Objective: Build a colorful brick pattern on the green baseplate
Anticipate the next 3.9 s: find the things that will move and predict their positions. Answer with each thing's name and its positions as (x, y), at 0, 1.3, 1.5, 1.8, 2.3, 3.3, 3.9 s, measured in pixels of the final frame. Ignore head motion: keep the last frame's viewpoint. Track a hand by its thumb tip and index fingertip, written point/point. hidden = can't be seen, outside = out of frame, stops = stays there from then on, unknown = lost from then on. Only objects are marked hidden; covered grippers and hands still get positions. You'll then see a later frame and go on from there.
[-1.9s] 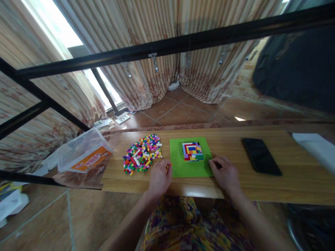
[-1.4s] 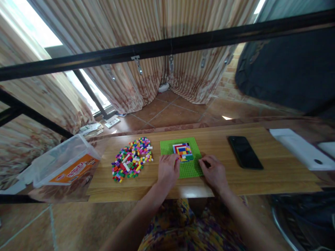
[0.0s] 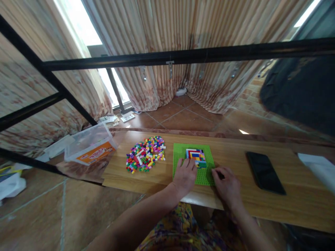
left hand: (194, 170)/(196, 167) (141, 160)/(143, 160) (143, 160)/(144, 160) (151, 163)/(153, 164) (156, 173)/(159, 174) (145, 173)/(146, 172) (189, 165)/(191, 165)

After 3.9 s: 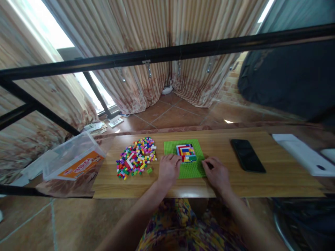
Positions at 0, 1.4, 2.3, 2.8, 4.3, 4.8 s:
left hand: (180, 161)/(182, 161) (182, 163)/(184, 161) (129, 184)/(131, 183) (127, 181)/(128, 179) (144, 165)/(148, 165) (148, 163)/(150, 161)

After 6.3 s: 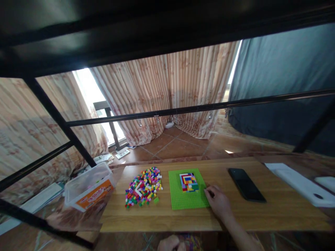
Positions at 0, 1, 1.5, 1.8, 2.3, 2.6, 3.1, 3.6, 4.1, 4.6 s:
small orange-red brick: hidden hidden hidden hidden hidden hidden hidden (184, 200) (187, 190) (192, 186)
right hand: (206, 190)/(207, 195) (208, 194)/(206, 194) (208, 194)/(206, 193) (208, 195)/(207, 195) (208, 194)/(206, 196) (209, 194)/(206, 196) (210, 194)/(206, 196) stops

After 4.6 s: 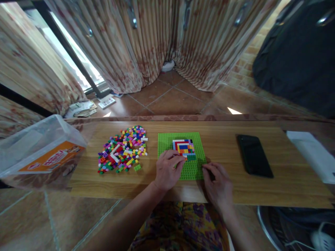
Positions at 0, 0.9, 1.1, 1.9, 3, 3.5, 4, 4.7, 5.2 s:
small green brick: hidden hidden hidden hidden hidden hidden (151, 173) (156, 170) (181, 160)
left hand: (184, 160)/(186, 160) (183, 159)/(185, 160) (183, 160)/(185, 161) (145, 179)/(148, 173) (120, 172)/(120, 171) (130, 169)/(131, 168) (148, 173)/(150, 175) (154, 173)/(157, 171) (162, 167)/(162, 169)
right hand: (205, 169)/(202, 166) (188, 155)/(192, 147) (187, 156)/(191, 147) (177, 136)/(185, 125) (157, 175)/(150, 172) (156, 174)/(150, 169) (155, 174)/(151, 171) (159, 175)/(155, 175) (183, 164)/(180, 160)

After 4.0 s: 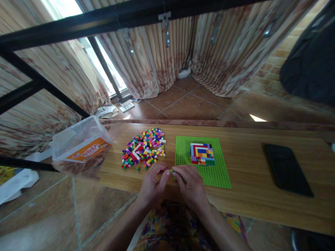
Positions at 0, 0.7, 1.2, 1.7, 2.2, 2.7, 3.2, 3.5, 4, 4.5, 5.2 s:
small green brick: (171, 171) (175, 170) (201, 163) (198, 161) hidden hidden hidden hidden hidden hidden hidden
small purple brick: hidden hidden hidden hidden hidden hidden hidden hidden (190, 166) (198, 159) (198, 159)
left hand: (168, 170)/(170, 173) (174, 172)/(176, 171) (180, 167)/(181, 170) (170, 160)/(170, 160) (157, 156)/(158, 151) (196, 175)/(197, 163) (199, 176)/(200, 163) (197, 175)/(200, 163) (190, 166)/(193, 163) (196, 162)/(200, 162) (195, 161)/(198, 163)
right hand: (175, 173)/(171, 170) (178, 174)/(174, 174) (202, 167)/(199, 162) (201, 163)/(199, 161) (202, 162)/(199, 162) (203, 162)/(200, 162) (204, 158)/(203, 158) (202, 158)/(202, 159) (211, 159)/(208, 158) (217, 162)/(213, 161) (204, 161)/(212, 158)

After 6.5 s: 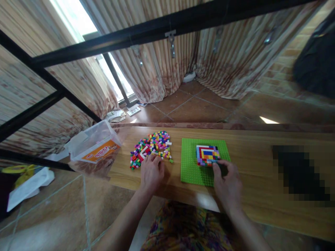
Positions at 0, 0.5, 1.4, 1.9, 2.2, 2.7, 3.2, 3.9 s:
lime green flat brick: (161, 167) (161, 167) (161, 167) (161, 167) (161, 167) (162, 167) (170, 171) hidden
left hand: (161, 162)/(163, 162) (161, 161)/(162, 160) (160, 158)/(161, 158) (161, 156)/(163, 157) (154, 158)/(158, 159) (162, 169)/(162, 168) (162, 165)/(165, 163) (180, 164)/(182, 167)

